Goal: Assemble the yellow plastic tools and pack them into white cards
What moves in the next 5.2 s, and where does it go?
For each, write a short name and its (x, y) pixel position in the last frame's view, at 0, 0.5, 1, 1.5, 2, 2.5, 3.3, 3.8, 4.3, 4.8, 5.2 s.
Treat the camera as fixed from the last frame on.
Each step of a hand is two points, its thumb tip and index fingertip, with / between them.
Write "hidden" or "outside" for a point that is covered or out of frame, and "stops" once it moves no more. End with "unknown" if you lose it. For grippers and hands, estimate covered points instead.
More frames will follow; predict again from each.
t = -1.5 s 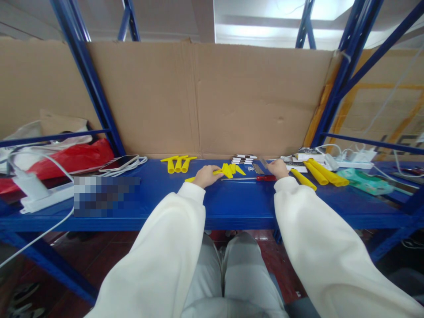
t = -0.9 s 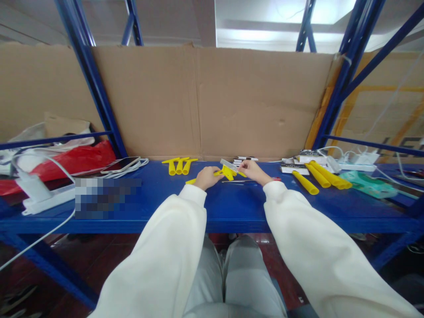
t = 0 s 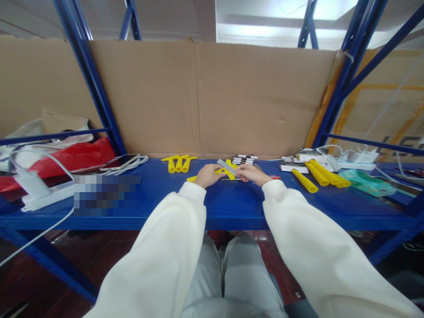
metal scraper blade: (228, 168) (230, 167) (231, 167) (232, 168) (234, 170) (235, 169) (235, 168) (242, 173) (237, 170) (236, 172) (236, 173)
left hand: (224, 174)/(224, 169) (223, 173)/(223, 167) (224, 173)/(224, 168) (224, 173)/(224, 168) (226, 175)/(225, 169) (226, 175)/(231, 165) (226, 174)/(233, 169) (228, 177)/(241, 170) (226, 175)/(235, 168) (227, 176)/(234, 171) (229, 177)/(235, 171)
right hand: (234, 175)/(237, 174) (231, 176)/(238, 175) (231, 173)/(237, 175) (234, 175)/(237, 177) (228, 173)/(238, 175) (231, 173)/(236, 175) (228, 174)/(238, 176) (234, 162)/(242, 168) (244, 164)/(244, 168) (240, 172)/(243, 174) (246, 170)/(246, 170)

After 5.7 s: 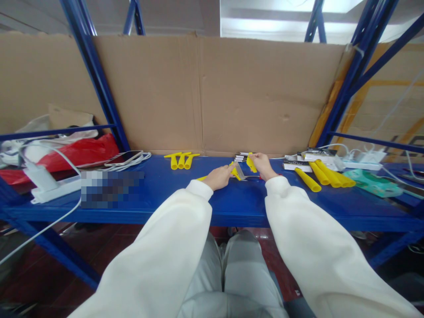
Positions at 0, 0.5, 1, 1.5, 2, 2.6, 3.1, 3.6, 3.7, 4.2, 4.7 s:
small yellow clamp plate: (251, 164) (241, 169) (238, 169) (238, 171) (237, 168) (237, 166) (236, 168) (240, 172) stops
left hand: (231, 174)/(236, 163) (231, 175)/(236, 157) (231, 175)/(235, 156) (231, 175)/(239, 163) (230, 173)/(234, 167) (230, 172)/(238, 162) (230, 173)/(236, 166) (233, 176)/(238, 170) stops
right hand: (248, 154)/(249, 157) (235, 163)/(240, 167) (232, 164)/(240, 168) (235, 168)/(242, 165) (234, 165)/(238, 167) (231, 166)/(239, 170) (233, 171)/(240, 173) (258, 169)/(252, 166) (258, 170)/(251, 166) (256, 171)/(249, 170) (247, 166)/(247, 168)

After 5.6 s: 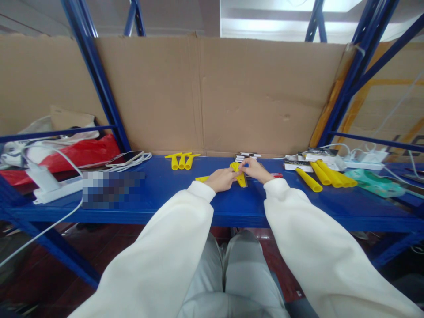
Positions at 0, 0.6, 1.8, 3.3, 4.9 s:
small yellow clamp plate: (240, 175) (239, 170) (230, 168) (229, 172) (229, 172)
left hand: (234, 179)/(240, 174) (233, 175)/(239, 168) (221, 172)/(227, 166) (222, 175)/(227, 170) (224, 175)/(227, 170)
right hand: (241, 168)/(239, 169) (238, 164)/(239, 162) (261, 168)/(255, 164) (261, 170)/(254, 168) (259, 172)/(255, 172)

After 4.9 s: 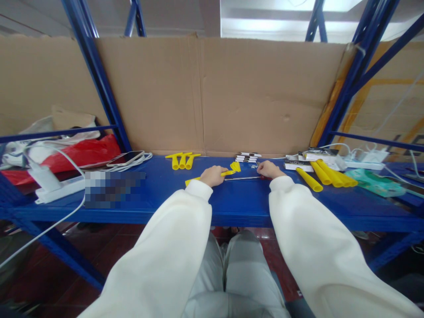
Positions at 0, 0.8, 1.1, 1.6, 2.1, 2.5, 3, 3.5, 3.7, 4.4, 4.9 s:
yellow plastic scraper handle: (216, 176) (216, 176) (217, 176) (217, 176) (217, 176) (218, 174) (222, 169) (217, 174) stops
small yellow clamp plate: (229, 172) (229, 172) (230, 172) (230, 172) (230, 172) (230, 170) (231, 159) (227, 157) stops
left hand: (224, 175)/(228, 170) (224, 175)/(228, 170) (224, 175)/(228, 170) (224, 176)/(228, 170) (224, 175)/(228, 170) (224, 175)/(227, 171) (229, 167)/(230, 170) stops

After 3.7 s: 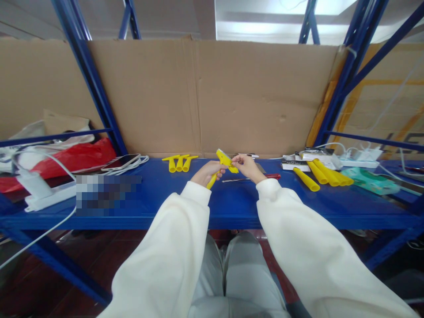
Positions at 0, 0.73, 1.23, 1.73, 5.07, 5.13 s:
small yellow clamp plate: (224, 159) (224, 159) (223, 158) (213, 161) (216, 164) (216, 164)
left hand: (227, 168)/(226, 166) (228, 168)/(227, 167) (227, 166)/(226, 165) (215, 168)/(216, 167) (217, 173)/(219, 172) (217, 173)/(219, 172)
right hand: (229, 162)/(231, 162) (229, 164)/(230, 162) (228, 162)/(232, 159) (250, 172)/(253, 171) (255, 178)/(256, 178) (255, 178)/(256, 178)

